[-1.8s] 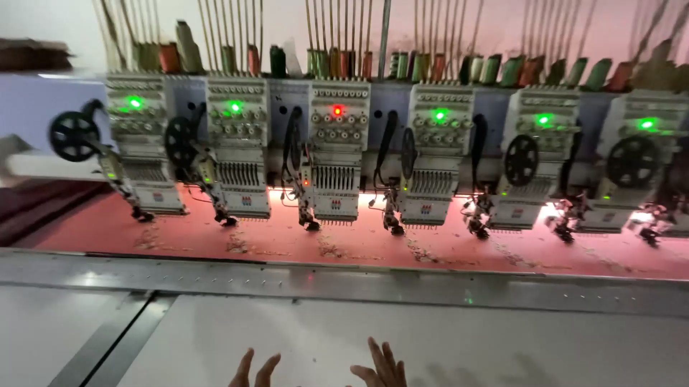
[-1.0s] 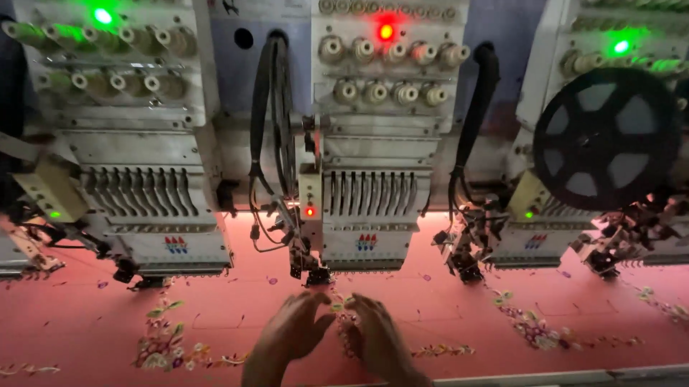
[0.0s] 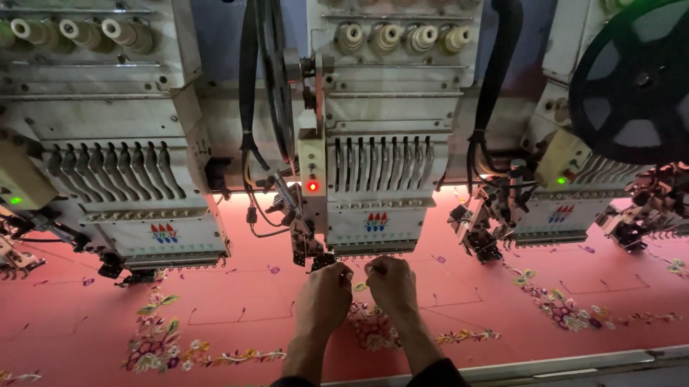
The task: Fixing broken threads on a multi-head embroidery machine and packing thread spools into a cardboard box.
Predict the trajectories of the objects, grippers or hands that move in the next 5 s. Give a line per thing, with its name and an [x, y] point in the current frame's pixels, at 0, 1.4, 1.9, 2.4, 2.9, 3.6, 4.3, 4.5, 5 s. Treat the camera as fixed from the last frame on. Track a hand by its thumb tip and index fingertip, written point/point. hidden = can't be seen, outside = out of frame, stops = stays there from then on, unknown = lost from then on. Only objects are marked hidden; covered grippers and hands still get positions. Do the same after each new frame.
thin embroidery thread: [360, 273] [337, 275] [357, 270] [360, 275] [345, 286] [348, 278] [360, 270] stops
left hand: [347, 275]/[347, 286] [325, 290]/[323, 279] [351, 276]/[362, 278] [354, 286]/[360, 299] [348, 270]/[344, 300] [345, 275]/[340, 277] [346, 283]/[355, 266] [349, 284]/[356, 272] [350, 273]/[355, 267]
right hand: [371, 270]/[364, 278] [355, 278]/[350, 272] [360, 258]/[357, 260] [358, 267]/[354, 270] [349, 295]/[347, 301] [352, 279]/[357, 287] [371, 273]/[374, 289] [371, 272]/[371, 289] [369, 275]/[365, 272]

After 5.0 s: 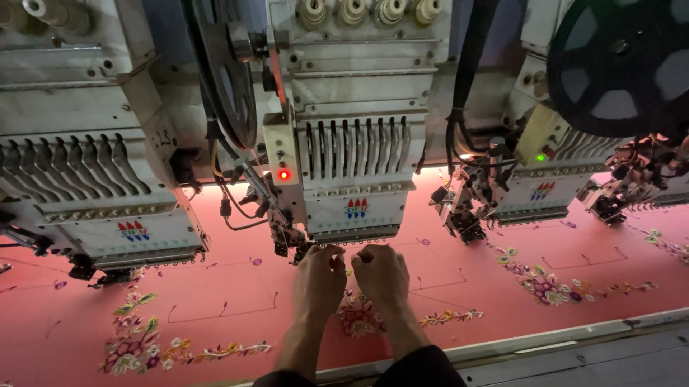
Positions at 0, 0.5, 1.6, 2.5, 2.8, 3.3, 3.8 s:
right hand: [357, 260]/[353, 257] [357, 265]/[354, 262] [357, 261]/[350, 255] [354, 259]/[353, 267] [356, 259]/[352, 269] [359, 262]/[360, 274] [364, 265]/[357, 272]

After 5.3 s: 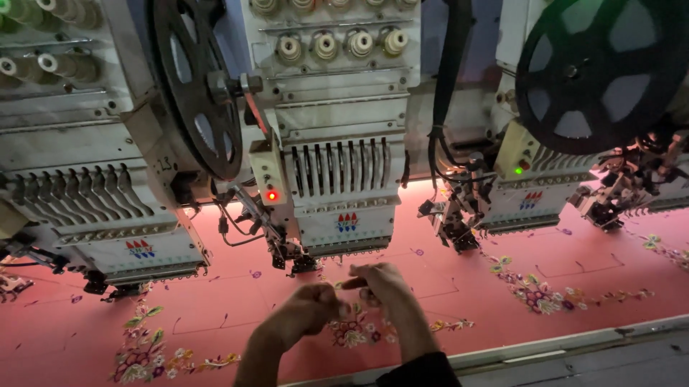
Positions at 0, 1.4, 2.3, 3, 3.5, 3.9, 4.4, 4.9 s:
thin embroidery thread: [342, 292] [294, 264] [310, 269] [329, 291] [333, 273] [313, 272] [323, 268] [323, 278]
left hand: [335, 314]/[323, 308] [289, 275]/[301, 271] [296, 277]/[309, 276] [332, 280]/[340, 277] [320, 307]/[346, 304] [301, 276]/[310, 279] [304, 276]/[315, 281] [326, 301]/[323, 305]
right hand: [351, 270]/[350, 283] [340, 262]/[337, 264] [331, 274]/[325, 269] [329, 326]/[319, 326] [341, 251]/[327, 244] [334, 270]/[321, 274] [334, 275]/[326, 278] [323, 274]/[317, 273]

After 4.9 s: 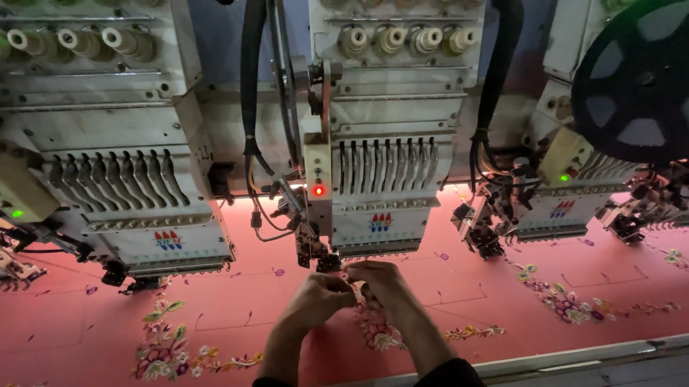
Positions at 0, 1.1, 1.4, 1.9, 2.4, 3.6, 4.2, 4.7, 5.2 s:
left hand: [352, 300]/[349, 305] [356, 301]/[347, 301] [417, 278]/[393, 276] outside unknown
right hand: [349, 273]/[342, 272] [399, 273]/[391, 274] [405, 330]/[381, 296] outside unknown

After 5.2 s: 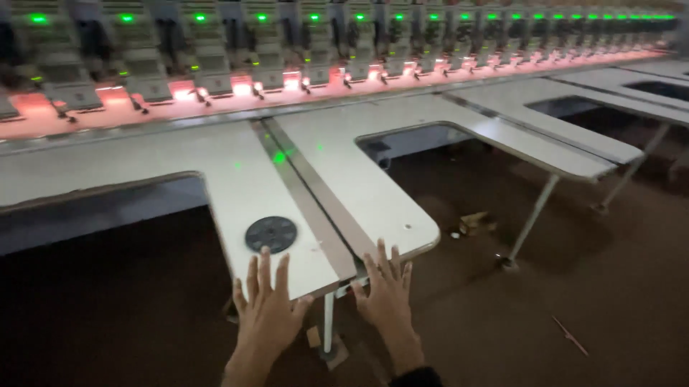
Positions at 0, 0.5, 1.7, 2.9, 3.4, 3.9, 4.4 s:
left hand: [310, 297]/[286, 257] outside unknown
right hand: [354, 282]/[365, 254] [197, 346]/[211, 304] unknown

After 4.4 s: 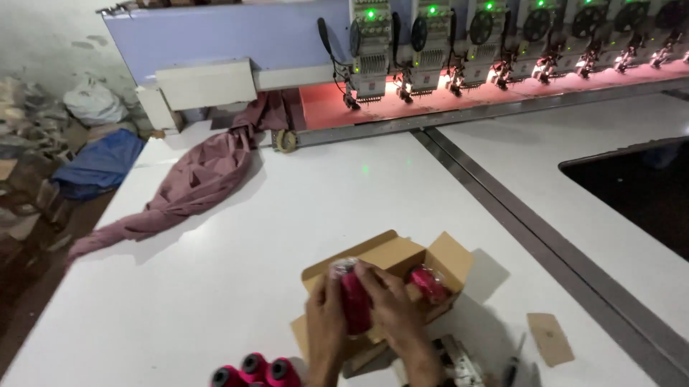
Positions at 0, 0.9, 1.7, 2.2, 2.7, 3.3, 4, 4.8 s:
pink thread spool: [353, 298] [377, 293] [360, 308] [374, 266] [367, 259] [368, 266] [361, 275] [357, 293]
clear plastic wrapper: [350, 288] [360, 269] [315, 310] [333, 301] [301, 302] [319, 309] [323, 311] [264, 339]
left hand: [334, 273]/[351, 274] [340, 268]/[357, 280] [285, 291]/[300, 292] [323, 282]/[324, 279] [328, 284]/[319, 301] [344, 284]/[341, 283] [327, 303]/[328, 297] [275, 320]/[283, 323]
right hand: [361, 266]/[349, 261] [372, 251]/[369, 249] [359, 294]/[348, 282] [383, 280]/[377, 255] [378, 266]/[370, 250] [370, 270]/[364, 257] [360, 288]/[359, 257] [352, 298]/[354, 274]

